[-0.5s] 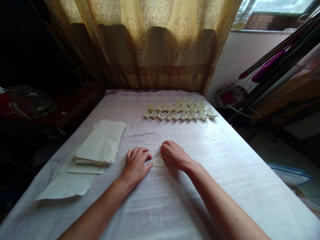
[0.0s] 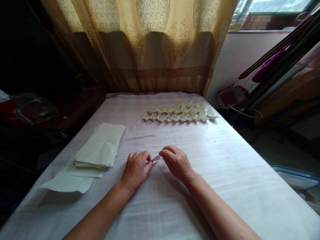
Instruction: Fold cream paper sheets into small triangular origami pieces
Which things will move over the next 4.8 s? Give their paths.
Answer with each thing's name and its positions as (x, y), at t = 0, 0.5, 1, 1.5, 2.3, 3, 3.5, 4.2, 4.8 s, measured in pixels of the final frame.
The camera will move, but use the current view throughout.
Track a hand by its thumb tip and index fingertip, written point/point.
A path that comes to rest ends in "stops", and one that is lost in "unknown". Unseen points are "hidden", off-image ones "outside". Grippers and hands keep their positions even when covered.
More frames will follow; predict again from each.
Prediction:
small folded cream origami paper: (156, 159) (155, 161) (159, 160) (157, 161) (156, 163) (158, 167) (159, 167) (160, 167) (145, 170)
left hand: (149, 160)/(149, 162) (150, 171)/(153, 169) (159, 176)/(161, 165) (161, 179)/(163, 166) (158, 180)/(161, 170) (155, 166)/(157, 166) (155, 167)/(159, 165) (159, 167)/(160, 167) (153, 163)/(154, 168)
right hand: (163, 153)/(158, 155) (163, 165)/(160, 167) (169, 160)/(164, 158) (169, 163)/(163, 161) (172, 165)/(167, 164) (165, 167)/(164, 167) (164, 168)/(163, 167) (164, 168)/(163, 168) (158, 163)/(152, 167)

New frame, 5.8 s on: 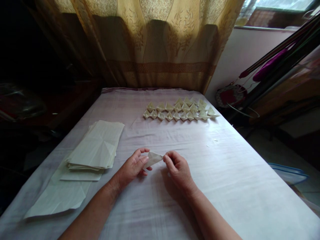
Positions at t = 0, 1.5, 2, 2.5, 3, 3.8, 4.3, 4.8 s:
left hand: (151, 158)/(150, 153) (147, 157)/(147, 157) (148, 157)/(147, 156) (147, 160)/(148, 156) (147, 158)/(147, 159) (150, 157)/(151, 161) (154, 161)/(154, 159) (160, 167)/(158, 164)
right hand: (165, 156)/(165, 162) (166, 157)/(162, 156) (165, 159)/(162, 161) (165, 157)/(162, 159) (162, 159)/(159, 160) (159, 164)/(151, 158) (163, 162)/(155, 159) (162, 157)/(160, 161)

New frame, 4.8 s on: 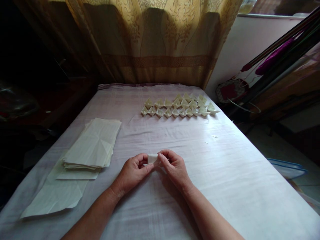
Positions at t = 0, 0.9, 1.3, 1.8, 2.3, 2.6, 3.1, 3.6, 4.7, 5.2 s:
small folded cream origami paper: (153, 159) (152, 161) (153, 160) (151, 160) (150, 161) (151, 161) (146, 160) stops
left hand: (157, 166)/(155, 163) (157, 165)/(154, 165) (158, 167)/(154, 167) (156, 163)/(154, 162) (150, 155)/(148, 164) (152, 157)/(149, 163) (142, 158)/(143, 158) (142, 167)/(146, 160) (143, 177)/(149, 161) (148, 177)/(150, 162)
right hand: (160, 156)/(157, 159) (158, 155)/(157, 161) (155, 162)/(160, 167) (155, 161)/(156, 163) (155, 160)/(153, 164) (154, 162)/(154, 160) (153, 165)/(146, 162) (153, 163)/(149, 159) (152, 158)/(155, 161) (155, 156)/(156, 159)

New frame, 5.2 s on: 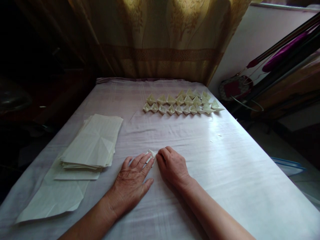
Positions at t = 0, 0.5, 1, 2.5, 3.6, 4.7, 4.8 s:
left hand: (152, 176)/(154, 160) (150, 176)/(155, 161) (145, 160)/(146, 154) (149, 165)/(153, 153) (154, 176)/(158, 160) (156, 173)/(156, 159) (156, 173)/(157, 159)
right hand: (159, 154)/(159, 158) (160, 153)/(159, 155) (163, 158)/(158, 152) (160, 162)/(153, 156) (164, 162)/(156, 156) (159, 157)/(152, 150) (158, 156)/(153, 151)

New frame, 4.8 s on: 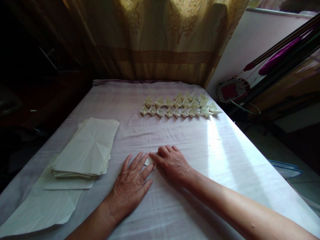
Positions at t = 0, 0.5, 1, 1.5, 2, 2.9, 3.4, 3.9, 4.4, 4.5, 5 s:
left hand: (154, 180)/(154, 165) (153, 179)/(153, 165) (153, 179)/(154, 165) (153, 179)/(155, 164) (150, 181)/(150, 166) (155, 180)/(154, 166) (152, 177)/(153, 165) (147, 175)/(151, 167) (146, 173)/(152, 166) (146, 172)/(152, 166) (148, 170)/(151, 165)
right hand: (156, 162)/(150, 156) (155, 163)/(151, 156) (164, 167)/(155, 157) (164, 170)/(155, 160) (163, 170)/(154, 161) (154, 162)/(151, 157) (157, 159)/(153, 155) (162, 164)/(155, 160) (157, 168)/(152, 164) (156, 168)/(152, 164) (154, 167)/(152, 165)

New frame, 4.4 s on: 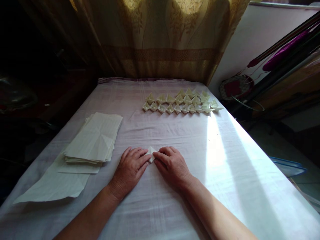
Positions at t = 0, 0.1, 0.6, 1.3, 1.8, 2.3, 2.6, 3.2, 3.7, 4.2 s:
left hand: (146, 162)/(152, 156) (147, 161)/(152, 157) (148, 160)/(151, 156) (144, 154)/(144, 156) (144, 151)/(142, 154) (143, 153)/(143, 155) (144, 152)/(143, 154) (144, 151)/(142, 153) stops
right hand: (156, 158)/(152, 155) (156, 158)/(152, 155) (154, 157)/(152, 155) (157, 153)/(156, 156) (156, 151)/(158, 154) (156, 151)/(158, 154) (156, 151)/(158, 154) (157, 151)/(159, 155) (155, 152)/(152, 153) (153, 150)/(153, 152)

